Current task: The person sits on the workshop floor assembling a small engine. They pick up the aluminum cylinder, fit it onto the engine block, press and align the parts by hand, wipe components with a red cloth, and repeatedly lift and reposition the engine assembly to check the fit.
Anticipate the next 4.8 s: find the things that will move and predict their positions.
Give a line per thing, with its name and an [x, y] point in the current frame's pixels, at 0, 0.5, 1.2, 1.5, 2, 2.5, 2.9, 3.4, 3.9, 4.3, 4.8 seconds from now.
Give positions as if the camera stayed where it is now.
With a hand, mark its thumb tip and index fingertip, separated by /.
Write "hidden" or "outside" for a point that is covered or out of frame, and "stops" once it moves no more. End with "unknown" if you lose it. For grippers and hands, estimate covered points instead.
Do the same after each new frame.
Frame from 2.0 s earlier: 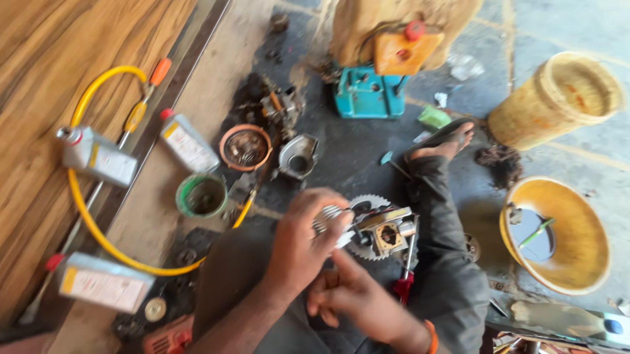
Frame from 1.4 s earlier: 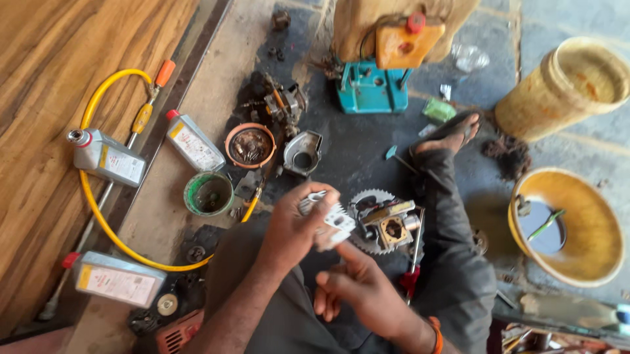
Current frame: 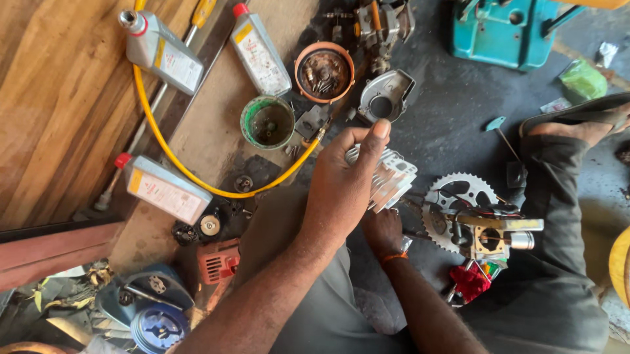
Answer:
finned aluminum cylinder: [386, 177] [402, 179] [456, 231] [448, 231] [448, 222] [463, 223] [430, 219] [428, 212] [425, 199] [435, 207] [392, 159]
left hand: [383, 128]/[385, 146] [406, 131]/[400, 148] [479, 197]/[452, 193] [467, 195]/[450, 193] [458, 177]/[450, 184] [463, 196]/[463, 196] [442, 176]/[444, 187] [437, 159]/[439, 191] [410, 138]/[440, 182] [438, 158]/[450, 178] [371, 114]/[392, 127]
right hand: [361, 212]/[364, 209] [364, 212]/[367, 205] [426, 284]/[433, 262] [420, 309]/[418, 241] [454, 316]/[418, 245] [441, 259]/[439, 240] [435, 275]/[434, 230] [421, 294]/[415, 241] [548, 304]/[511, 247] [428, 281]/[433, 238] [373, 234]/[374, 212]

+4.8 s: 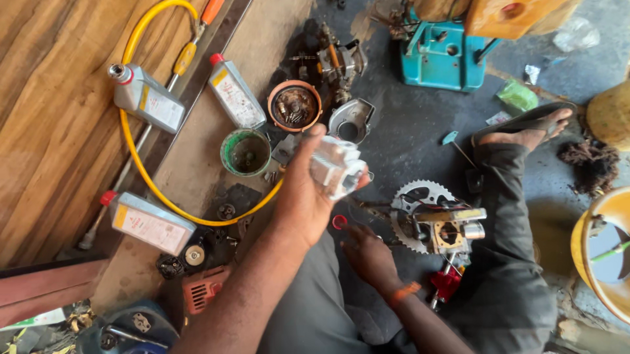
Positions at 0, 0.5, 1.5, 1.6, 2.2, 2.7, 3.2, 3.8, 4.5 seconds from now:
finned aluminum cylinder: [337, 167] [332, 157] [381, 205] [379, 207] [395, 198] [389, 202] [382, 192] [383, 188] [385, 197]
left hand: [315, 132]/[335, 142] [312, 123]/[327, 133] [378, 165]/[380, 171] [373, 169]/[383, 174] [386, 185]/[392, 182] [373, 171]/[395, 171] [388, 181]/[388, 180] [392, 176]/[388, 180] [387, 176]/[393, 194]
right hand: [345, 245]/[345, 225] [330, 234]/[332, 210] [381, 271]/[381, 226] [375, 288]/[373, 225] [392, 242]/[394, 221] [377, 257]/[388, 234] [379, 259]/[368, 214] [418, 247]/[385, 211] [418, 234]/[414, 203]

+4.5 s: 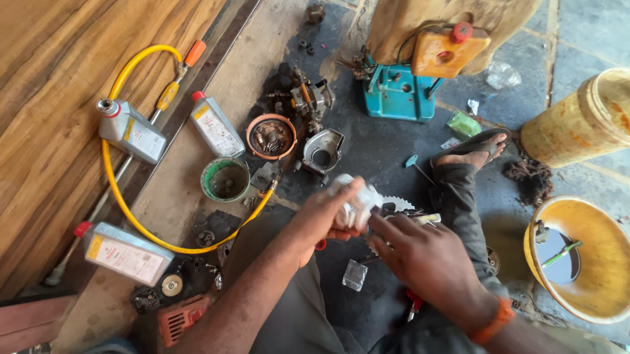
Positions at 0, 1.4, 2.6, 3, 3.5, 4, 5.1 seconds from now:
finned aluminum cylinder: [354, 205] [329, 168] [342, 178] stops
red bottle cap: [320, 244] [321, 249] [441, 237] [439, 236] [435, 232] [433, 233] [454, 224]
left hand: [354, 185]/[361, 203] [310, 148]/[335, 164] [325, 157]/[348, 178] stops
right hand: [384, 234]/[379, 209] [314, 247]/[316, 238] [435, 249]/[446, 224] [434, 249]/[444, 224] [431, 246]/[440, 221] [431, 246]/[439, 220] [450, 237]/[461, 212]

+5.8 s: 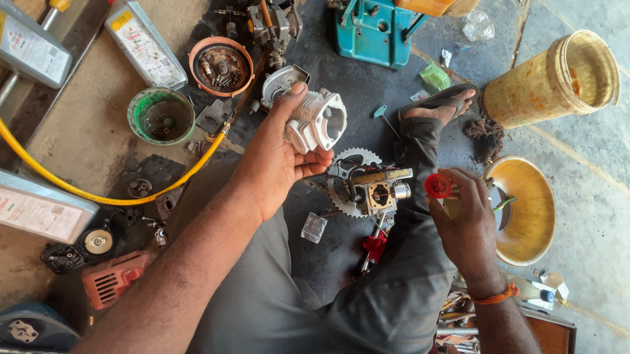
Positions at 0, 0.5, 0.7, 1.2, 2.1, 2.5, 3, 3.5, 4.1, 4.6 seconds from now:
finned aluminum cylinder: [317, 120] [317, 119] [317, 120] [319, 120] [372, 148] [374, 145] [359, 140] [348, 145] [356, 149] [359, 148]
red bottle cap: [438, 186] [444, 189] [446, 192] [453, 189] [441, 148] [442, 145] [430, 168] [425, 156] [414, 148] [410, 146]
left hand: [296, 91]/[322, 121] [298, 89]/[324, 119] [299, 90]/[323, 118] [300, 90]/[324, 118] [349, 120]/[402, 116] [351, 117]/[408, 127] [346, 118]/[368, 128] [330, 110]/[354, 158] [340, 114]/[356, 166] [344, 115]/[362, 166]
right hand: [428, 199]/[443, 171] [434, 203]/[449, 175] [436, 204]/[451, 177] [439, 203]/[461, 176] [422, 178]/[459, 119] [427, 180]/[460, 113] [417, 198]/[444, 143] [406, 181]/[440, 130] [402, 171]/[423, 122] [402, 168]/[416, 121]

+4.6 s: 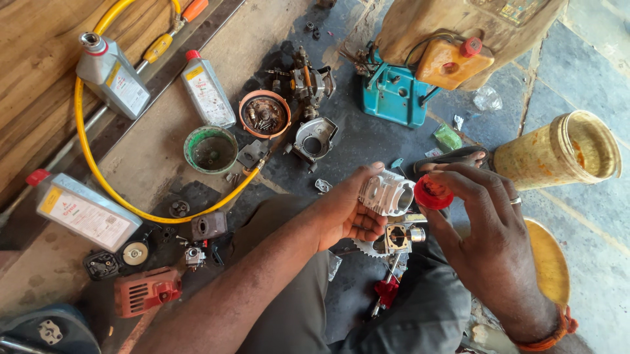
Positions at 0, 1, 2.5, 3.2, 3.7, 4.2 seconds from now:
finned aluminum cylinder: [386, 193] [345, 181] [374, 222] [369, 212] [377, 225] [365, 220]
red bottle cap: [433, 192] [342, 285] hidden [306, 273] stops
left hand: [376, 165]/[387, 208] [337, 174]/[364, 141] [414, 204]/[427, 202] [416, 202]/[399, 205] [434, 214]/[425, 228] [425, 211]/[413, 222]
right hand: [425, 210]/[438, 174] [340, 299]/[341, 267] [376, 276]/[390, 249] [419, 272]/[443, 246] [403, 296]/[403, 261] [393, 284]/[398, 256]

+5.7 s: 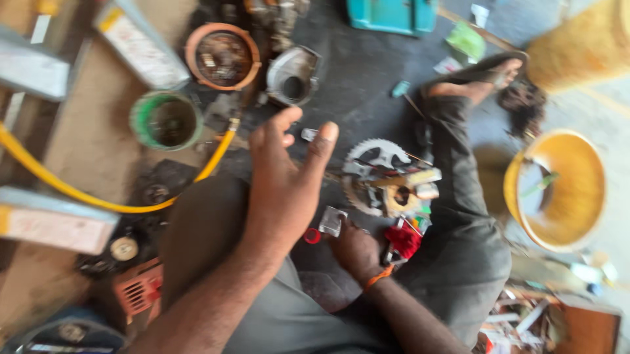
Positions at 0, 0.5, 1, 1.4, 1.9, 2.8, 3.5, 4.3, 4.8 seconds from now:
left hand: [333, 137]/[298, 112] [389, 141]/[362, 120] [449, 224]/[441, 211] [435, 213]/[420, 199] [442, 209]/[426, 195] stops
right hand: [325, 237]/[344, 216] [404, 224]/[433, 213] [445, 198]/[446, 180] [431, 197]/[441, 169] [440, 201]/[444, 173] [432, 202]/[439, 171] stops

